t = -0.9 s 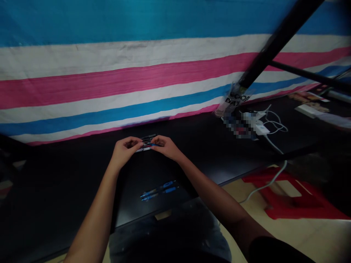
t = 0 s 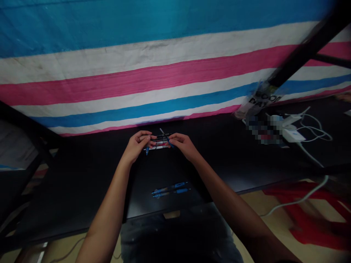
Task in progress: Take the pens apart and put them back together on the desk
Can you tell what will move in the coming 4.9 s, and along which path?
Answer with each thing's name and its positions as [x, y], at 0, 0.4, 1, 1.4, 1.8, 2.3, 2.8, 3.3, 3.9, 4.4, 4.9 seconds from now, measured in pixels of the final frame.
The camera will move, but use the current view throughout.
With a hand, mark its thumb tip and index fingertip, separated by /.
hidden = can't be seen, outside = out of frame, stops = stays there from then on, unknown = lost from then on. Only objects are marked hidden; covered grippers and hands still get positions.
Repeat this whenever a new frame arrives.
blue pen barrel: [171, 143] [170, 141] [172, 141] [172, 141] [172, 141] [170, 141] [170, 141] [170, 143] [166, 145] [162, 144] [161, 144]
left hand: [151, 137]/[151, 134] [152, 137]/[152, 135] [151, 137]/[153, 136] [150, 139]/[154, 136] [152, 143]/[151, 140] [153, 144]/[152, 141] [155, 144]/[154, 141] [155, 146]/[156, 144] [159, 148]/[161, 145] [154, 146]/[156, 144] [153, 145]/[155, 143]
right hand: [169, 140]/[169, 140] [167, 143]/[170, 140] [167, 143]/[170, 140] [169, 140]/[170, 140] [168, 141]/[168, 140] [166, 143]/[168, 141] [167, 144]/[168, 141] [167, 145]/[165, 143] [163, 147]/[164, 145] [167, 146]/[166, 144] [167, 145]/[166, 143]

